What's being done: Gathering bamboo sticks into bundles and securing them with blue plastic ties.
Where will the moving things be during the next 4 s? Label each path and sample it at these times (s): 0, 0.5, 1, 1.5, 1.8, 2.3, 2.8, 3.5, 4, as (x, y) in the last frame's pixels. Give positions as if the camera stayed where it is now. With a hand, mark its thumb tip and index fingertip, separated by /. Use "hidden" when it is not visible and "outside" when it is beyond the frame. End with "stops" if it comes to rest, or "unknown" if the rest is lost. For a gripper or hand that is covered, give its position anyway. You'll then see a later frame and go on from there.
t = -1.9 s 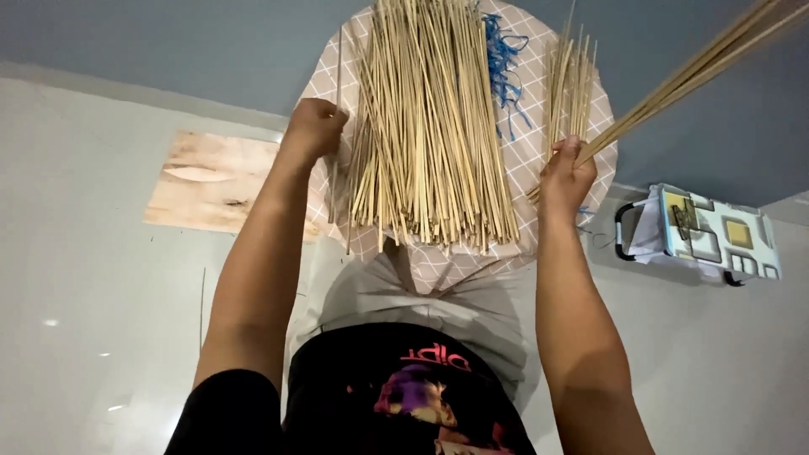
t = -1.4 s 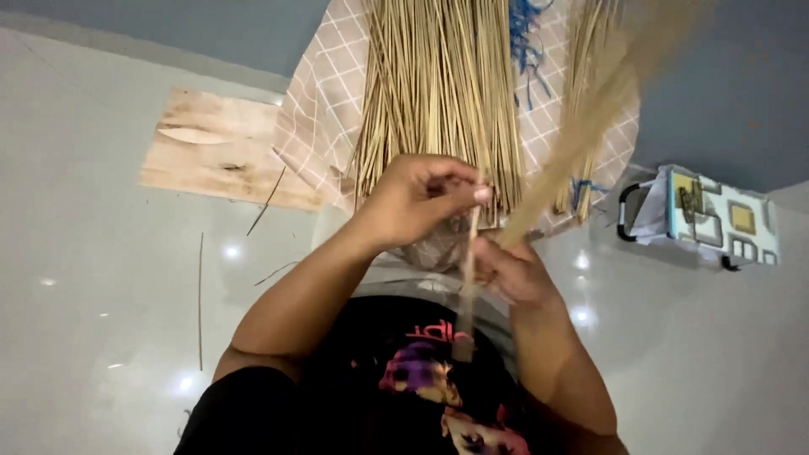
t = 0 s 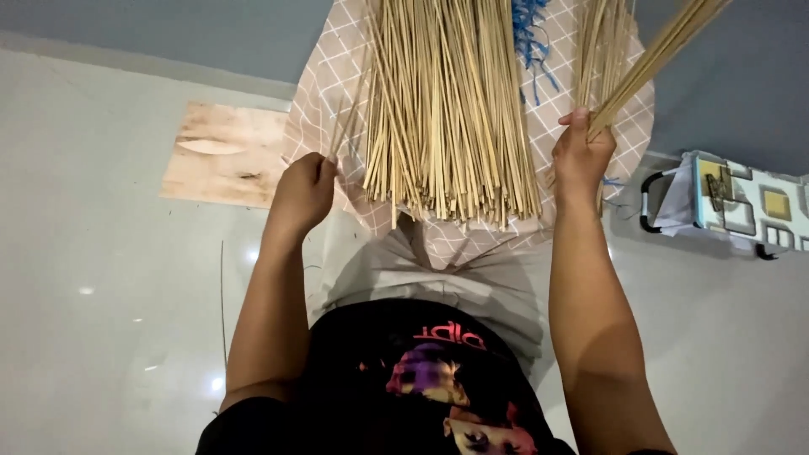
bundle of bamboo sticks: (647, 66) (650, 47) (647, 39) (719, 40) (730, 155) (709, 77) (659, 63) (312, 65) (296, 74)
pair of bamboo sticks: (350, 107) (346, 68) (333, 31) (429, 51) (631, 85) (643, 119) hidden hidden hidden
left hand: (327, 163)/(333, 175) (324, 137)/(318, 155) (313, 130)/(306, 148) (381, 191)/(392, 202) (465, 228)/(468, 237) (475, 240)/(474, 245) (408, 201)/(410, 200) (393, 138)/(407, 181) (375, 141)/(409, 182)
right hand: (585, 110)/(561, 126) (578, 113)/(556, 127) (576, 115)/(555, 130) (574, 127)/(558, 121) (543, 162)/(526, 153) (533, 169)/(510, 179) (583, 109)/(557, 120) (421, 255)/(434, 227) (443, 242)/(445, 245)

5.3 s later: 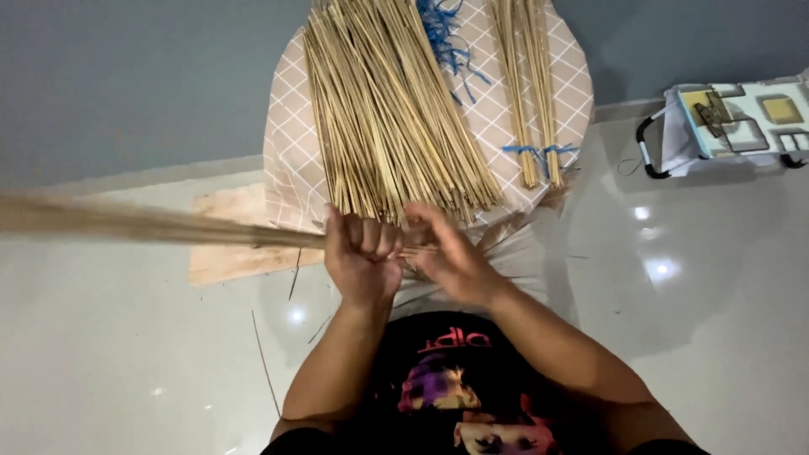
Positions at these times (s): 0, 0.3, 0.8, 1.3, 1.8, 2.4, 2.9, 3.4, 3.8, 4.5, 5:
bundle of bamboo sticks: (202, 230) (195, 227) (226, 124) (317, 277) (371, 196) (360, 182) (407, 115) (343, 261) (354, 258) (360, 264) (362, 257)
blue plastic tie: hidden hidden hidden hidden outside outside (490, 79) (454, 176) (458, 202) (467, 197) (461, 223)
left hand: (320, 207)/(343, 250) (331, 217)/(357, 259) (377, 230)/(394, 234) (419, 253)/(410, 252) (363, 212)/(356, 214) (353, 194)/(352, 205) (399, 145)/(396, 160) (448, 206)/(435, 217) (443, 198)/(439, 248) (449, 215)/(444, 252) (445, 213)/(441, 255)
right hand: (415, 254)/(404, 212) (411, 243)/(396, 238) (411, 279)/(411, 294) (458, 226)/(455, 220) outside outside (511, 62)/(486, 57) (464, 187)/(472, 182) (456, 218)/(461, 214) (482, 209)/(482, 202) (463, 230)/(468, 220)

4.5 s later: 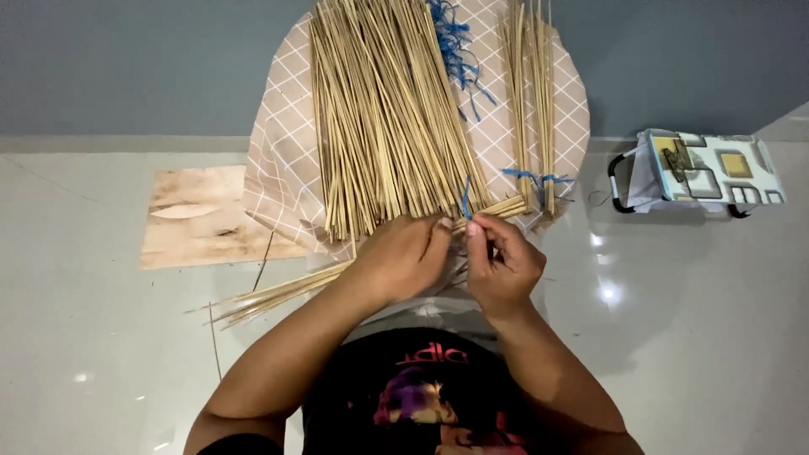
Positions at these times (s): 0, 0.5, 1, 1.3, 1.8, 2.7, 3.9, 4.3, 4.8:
bundle of bamboo sticks: (348, 267) (350, 259) (351, 275) (344, 260) (334, 275) (336, 274) (481, 174) (477, 183) (476, 181)
blue plastic tie: (465, 210) (455, 235) (477, 267) (442, 225) (455, 265) (445, 277) (465, 253) stops
left hand: (447, 226)/(435, 263) (441, 223)/(431, 266) (468, 283)/(449, 287) (444, 231)/(439, 238) (454, 260)/(427, 282) (444, 272)/(426, 274) (461, 254)/(465, 240) (463, 258)/(462, 253) (456, 259)/(466, 257)
right hand: (478, 223)/(478, 216) (456, 242)/(462, 233) (492, 254)/(492, 269) (455, 260)/(456, 259) (478, 252)/(447, 248) (459, 283)/(447, 273) (477, 243)/(479, 247) (469, 248)/(485, 252) (465, 263)/(466, 248)

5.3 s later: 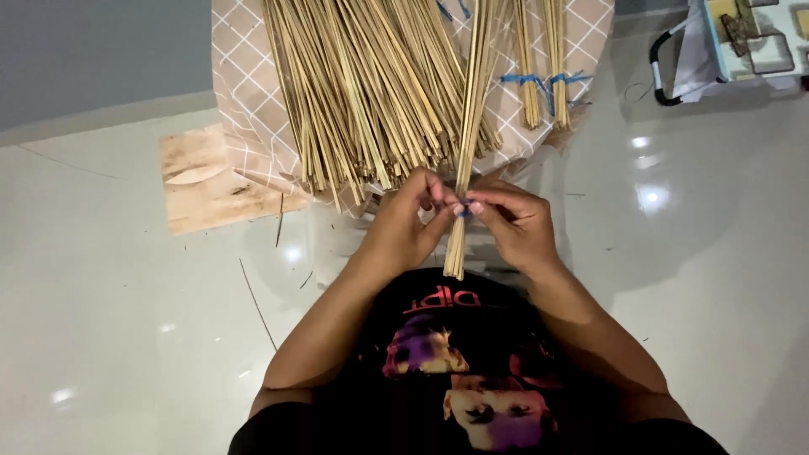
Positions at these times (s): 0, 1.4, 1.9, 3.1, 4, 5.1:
bundle of bamboo sticks: (470, 120) (478, 133) (480, 129) (476, 130) (467, 149) outside
blue plastic tie: (463, 210) (468, 229) (473, 216) (477, 220) (481, 239) (502, 113)
left hand: (457, 209)/(442, 201) (460, 221)/(437, 203) (466, 218)/(470, 209) (457, 222)/(458, 218) (477, 218)/(475, 237) (475, 248)/(482, 221)
right hand: (472, 205)/(465, 196) (481, 221)/(476, 227) (485, 207)/(480, 217) (496, 219)/(508, 238) (504, 237)/(520, 248) (494, 122)/(500, 107)

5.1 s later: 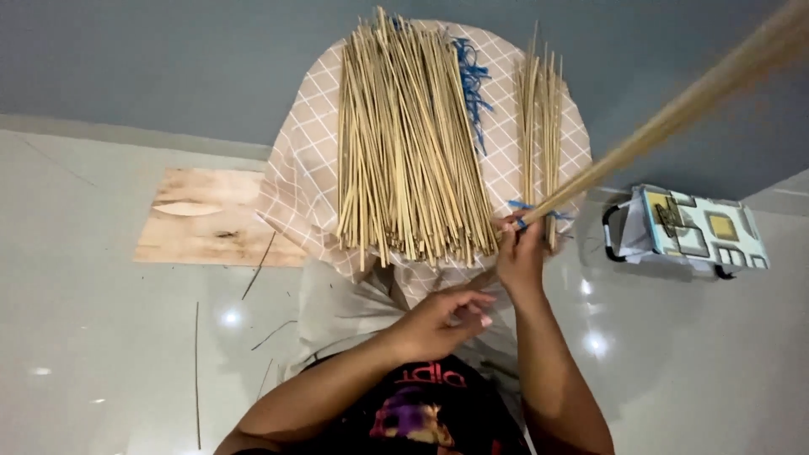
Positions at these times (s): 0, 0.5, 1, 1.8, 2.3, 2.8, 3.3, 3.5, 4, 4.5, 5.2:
bundle of bamboo sticks: (651, 133) (682, 105) (564, 154) (536, 147) (536, 160) stops
blue plastic tie: (521, 222) (603, 209) (568, 215) (541, 212) (547, 216) stops
left hand: (487, 328)/(493, 305) (480, 332)/(489, 315) (482, 336)/(490, 319) (482, 345)/(491, 329) (371, 209)/(375, 201) (343, 174)/(330, 180) (324, 151)/(320, 165) (342, 170)/(332, 176) (338, 171)/(331, 177) (327, 145)/(322, 159) (314, 164)/(332, 161)
right hand: (507, 227)/(513, 217) (590, 213)/(619, 189) (566, 229)/(564, 216) (543, 208)/(554, 189) (528, 298)/(523, 290) (511, 296)/(509, 288) stops

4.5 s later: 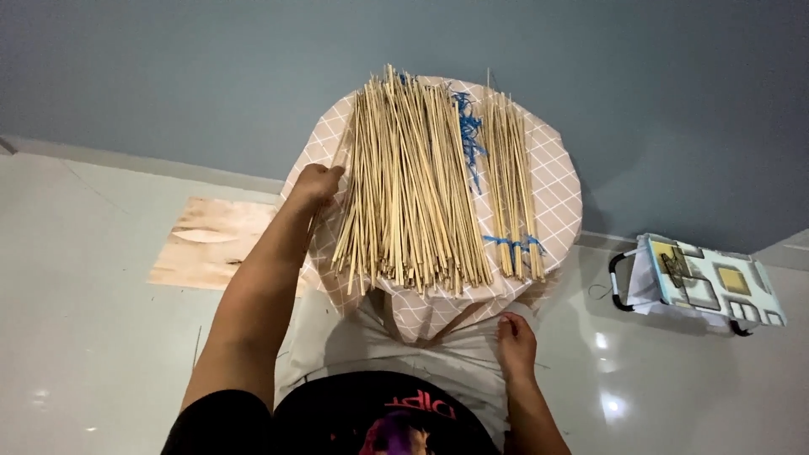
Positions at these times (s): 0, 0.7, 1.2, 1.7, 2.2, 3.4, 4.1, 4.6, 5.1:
small bunch of loose bamboo sticks: (329, 179) (330, 182) (290, 186) (413, 225) (401, 235) (457, 243) (483, 239) (456, 235) (465, 235)
left hand: (337, 170)/(331, 183) (324, 186)/(341, 185) (318, 213)/(319, 211) (427, 270)/(428, 268) (426, 269)/(425, 267) (393, 257)/(419, 242) (384, 255)/(408, 232) (421, 284)/(448, 253) (448, 304)/(452, 286)
right hand: (505, 322)/(500, 317) (505, 324)/(500, 317) (597, 342)/(582, 368) (427, 326)/(418, 342) (420, 346)/(414, 338) (450, 319)/(446, 322) (452, 326)/(448, 318) (420, 339)/(411, 358) (436, 328)/(430, 361)

